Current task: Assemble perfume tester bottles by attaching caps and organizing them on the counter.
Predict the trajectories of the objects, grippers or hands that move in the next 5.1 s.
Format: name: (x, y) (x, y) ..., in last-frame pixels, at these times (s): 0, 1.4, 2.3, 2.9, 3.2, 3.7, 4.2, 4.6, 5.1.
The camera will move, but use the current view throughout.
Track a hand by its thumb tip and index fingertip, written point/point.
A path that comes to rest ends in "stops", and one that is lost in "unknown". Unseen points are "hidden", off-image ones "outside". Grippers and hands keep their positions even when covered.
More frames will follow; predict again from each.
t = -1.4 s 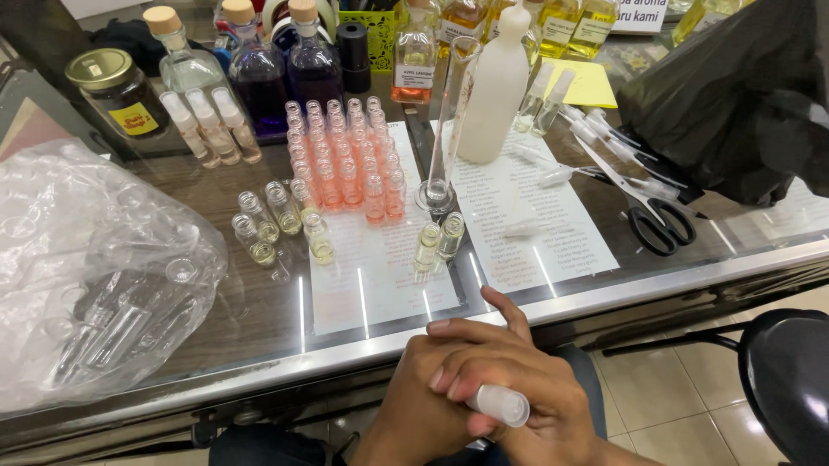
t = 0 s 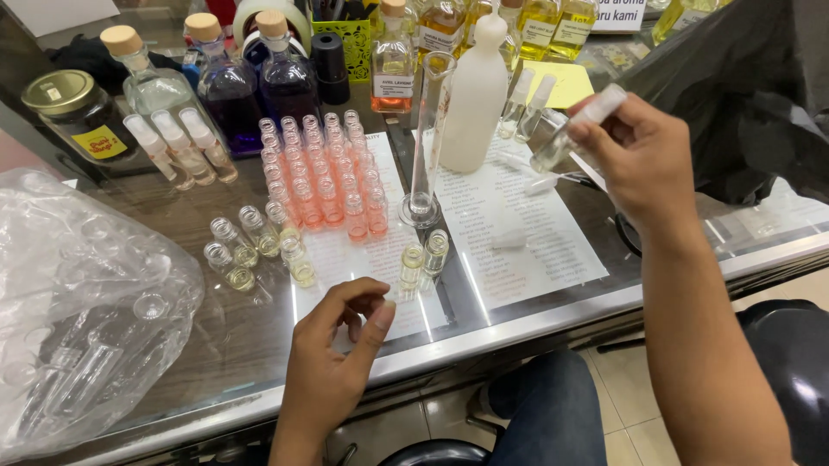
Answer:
capped glass tester bottle: (576, 128) (551, 111) stops
glass vial of pale perfume: (412, 267) (412, 267) (406, 265) (402, 270) (393, 275) (385, 283) (383, 289) (386, 285) (387, 282)
white spray cap with tube: (508, 241) hidden (513, 209) (431, 199) (403, 247) (394, 263) stops
left hand: (387, 312)/(387, 293) (419, 281)/(392, 240) (418, 279)/(403, 253) (418, 281)/(404, 257) (406, 284)/(398, 259) (400, 292)/(391, 264) stops
right hand: (569, 128)/(567, 118) (477, 254)/(475, 215) (510, 238)/(517, 178) (426, 223)/(430, 175) (397, 261)/(388, 242) (395, 270)/(389, 256) (409, 277)/(392, 258) (395, 291)/(385, 249) (412, 278)/(395, 256)

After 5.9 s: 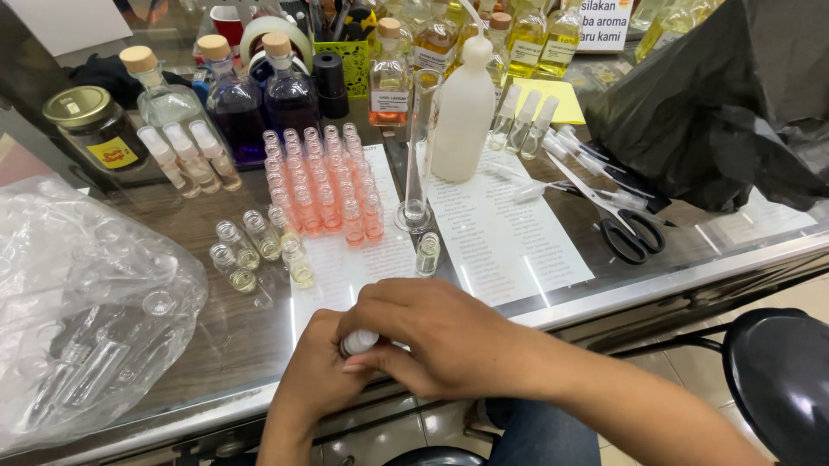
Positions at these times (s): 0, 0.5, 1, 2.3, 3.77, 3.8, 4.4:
glass vial of pale perfume: hidden hidden hidden hidden (565, 170) (561, 165) (541, 161)
white spray cap with tube: (359, 342) (351, 361) (364, 361) (372, 369) (599, 180) (598, 169) (558, 132)
left hand: (376, 349)/(354, 362) (391, 375)/(397, 349) (376, 353)/(362, 350) (392, 371)/(384, 370) (379, 313)/(367, 305) stops
right hand: (347, 362)/(348, 340) (346, 382)/(325, 365) (353, 383)/(325, 368) (346, 372)/(340, 369) (612, 170)/(595, 169) (610, 157)/(601, 161) (538, 144)/(557, 117)

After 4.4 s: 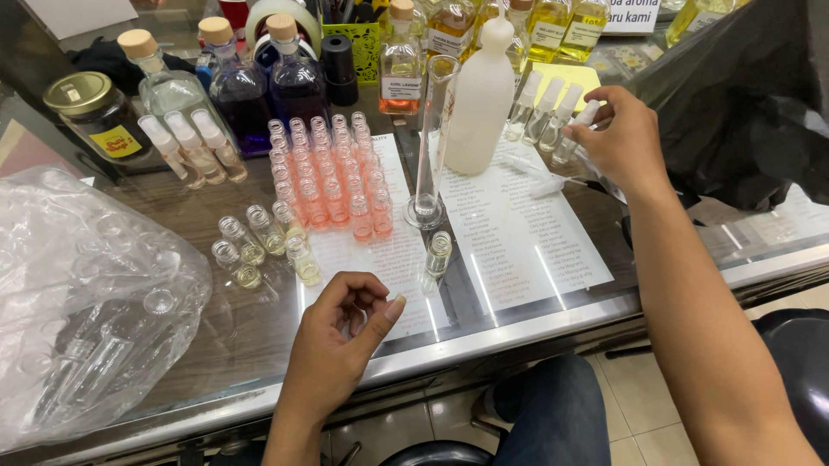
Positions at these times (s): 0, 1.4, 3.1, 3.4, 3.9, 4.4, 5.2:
white spray cap with tube: (547, 186) (629, 216) (627, 211) (624, 209) (608, 205) (611, 200) (644, 206)
black-handled scissors: (641, 209) (641, 209) (641, 209) (641, 209) (639, 219) (689, 229) (635, 296)
left hand: (399, 306)/(386, 298) (459, 351)/(477, 355) (599, 215)/(613, 225) (597, 218)/(600, 225) (582, 212)/(594, 226) (583, 211)/(590, 232) (613, 219)/(609, 242)
right hand: (565, 130)/(586, 101) (631, 224)/(640, 191) unknown

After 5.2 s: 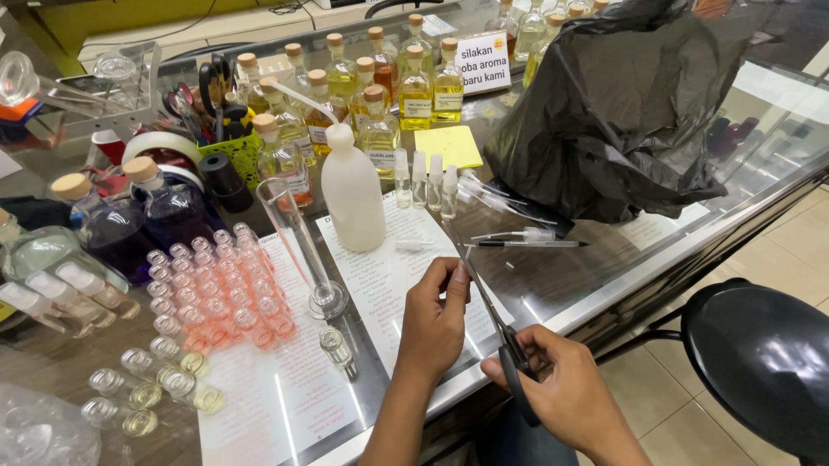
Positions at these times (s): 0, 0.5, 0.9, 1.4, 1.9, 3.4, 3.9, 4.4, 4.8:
glass vial of pale perfume: (335, 346) (335, 346) (335, 346) (335, 346) (335, 346) (335, 346) (338, 346) (330, 364) (326, 368)
white spray cap with tube: (460, 261) (464, 268) (468, 268) (464, 271) hidden (486, 293) (382, 321) (328, 344) (327, 343)
black-handled scissors: (503, 331) (501, 340) (501, 344) (499, 341) (520, 293) (471, 275) stops
left hand: (464, 268)/(470, 288) (465, 273)/(469, 295) (466, 274)/(473, 293) (466, 272)/(470, 295) (462, 270)/(475, 286) (343, 372)/(308, 339) (351, 351)/(332, 330) (342, 358)/(338, 341) (342, 356)/(338, 350)
right hand: (482, 365)/(513, 373) (479, 364)/(510, 377) (480, 362)/(510, 379) (480, 360)/(511, 382) (513, 325)/(566, 332) (469, 311)/(477, 278) (375, 329)/(359, 320) (340, 344)/(322, 343) (343, 326)/(319, 352)

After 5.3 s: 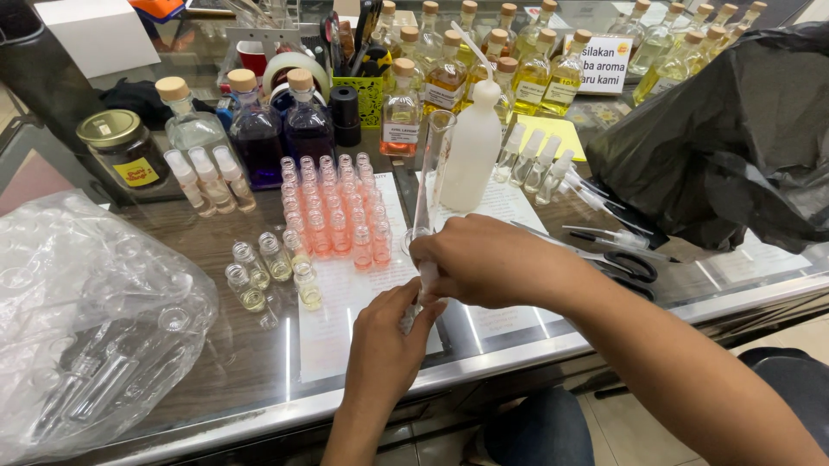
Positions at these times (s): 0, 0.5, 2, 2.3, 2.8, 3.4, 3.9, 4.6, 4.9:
white spray cap with tube: (429, 274) (434, 282) (425, 274) (425, 279) (426, 282) (429, 277) (440, 328) (446, 349) (436, 330)
left hand: (439, 303)/(431, 303) (439, 306)/(435, 296) (434, 306)/(437, 298) (437, 303)/(438, 294) (439, 301)/(430, 285) (430, 299)/(426, 259) (455, 344)/(468, 319) (464, 375)/(474, 348) (440, 341)/(442, 345)
right hand: (445, 284)/(450, 283) (463, 273)/(431, 290) (408, 282)/(446, 264) (414, 289)/(443, 275) (439, 286)/(443, 281) (423, 294)/(423, 276) (438, 353)/(420, 338) (443, 375)/(431, 375) (418, 343)/(412, 336)

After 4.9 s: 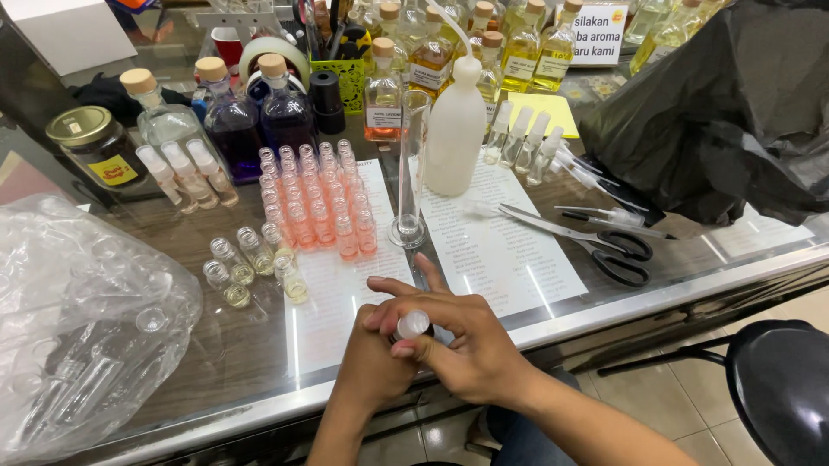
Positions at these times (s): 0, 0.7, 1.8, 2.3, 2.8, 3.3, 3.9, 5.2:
white spray cap with tube: (413, 325) (424, 312) (569, 158) (574, 165) stops
capped glass tester bottle: (497, 133) (497, 133) (497, 133) (497, 133) (497, 133) (497, 133) (497, 133) (510, 160)
left hand: (426, 333)/(428, 337) (426, 327)/(435, 329) (395, 298)/(448, 303) (443, 315)/(455, 286) outside/(450, 382) (511, 375)/(511, 331) (401, 364)/(403, 317) (435, 372)/(437, 355)
right hand: (392, 340)/(386, 333) (405, 330)/(398, 326) (551, 171)/(560, 174) (598, 203)/(590, 176) (476, 336)/(483, 308) (438, 427)/(427, 348) (549, 172)/(557, 145) (513, 165)/(514, 147)

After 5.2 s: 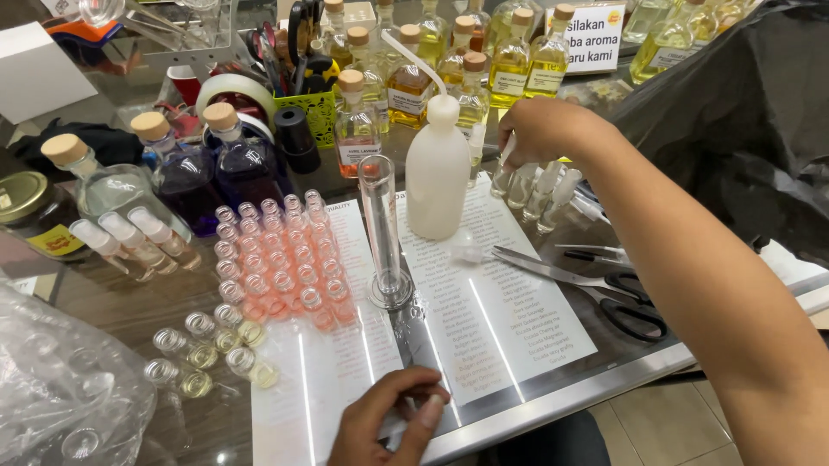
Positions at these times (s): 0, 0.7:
capped glass tester bottle: (504, 170) (474, 168)
capped glass tester bottle: (522, 185) (546, 157)
left hand: (437, 400)/(439, 381) (522, 232)/(507, 214)

